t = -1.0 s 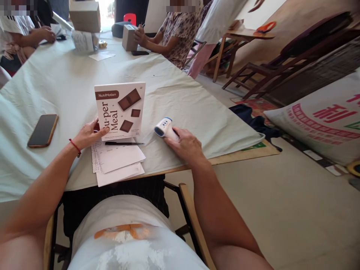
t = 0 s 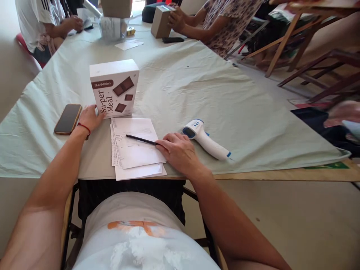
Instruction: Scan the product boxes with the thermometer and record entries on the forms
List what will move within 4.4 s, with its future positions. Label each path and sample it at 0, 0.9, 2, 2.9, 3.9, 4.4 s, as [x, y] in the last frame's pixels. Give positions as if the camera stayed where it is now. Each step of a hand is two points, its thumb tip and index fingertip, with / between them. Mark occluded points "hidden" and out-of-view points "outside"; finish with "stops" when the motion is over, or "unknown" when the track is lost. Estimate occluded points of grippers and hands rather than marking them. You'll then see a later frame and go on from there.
black pen: [142, 140] [128, 117] [129, 123] [132, 122] [136, 121] [141, 120]
left hand: [112, 113]/[103, 111] [133, 165]/[134, 147] [135, 167]/[124, 140] stops
right hand: [157, 144]/[155, 145] [118, 125]/[118, 124] [122, 128]/[123, 129] [124, 127]/[124, 128] [125, 126]/[125, 128] [126, 122]/[126, 124]

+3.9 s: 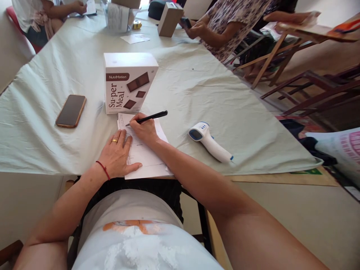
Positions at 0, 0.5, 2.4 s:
black pen: [148, 118] [152, 117] [147, 147]
right hand: [132, 122]/[132, 124] [134, 118]/[133, 120] [154, 150]/[152, 142]

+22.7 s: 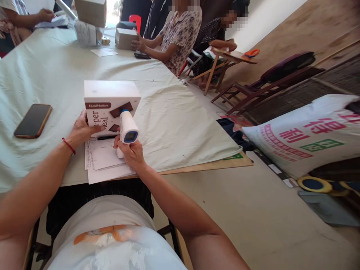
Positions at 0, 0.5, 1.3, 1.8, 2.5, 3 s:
white and brown Super Meal box: [111, 108] [110, 110] [115, 111] [118, 109] [96, 97] [95, 97]
white and blue infrared thermometer: [127, 133] [129, 128] [131, 126] [132, 129] [123, 135] [125, 139]
left hand: [107, 127]/[97, 112] [104, 121]/[95, 113] [108, 125]/[98, 115] [109, 125]/[98, 114] [92, 110]/[82, 101] [111, 160]/[108, 149]
right hand: [116, 142]/[118, 143] [121, 136]/[117, 141] [121, 133]/[121, 138] [122, 135]/[121, 139] [116, 139]/[119, 144] [117, 141]/[117, 146]

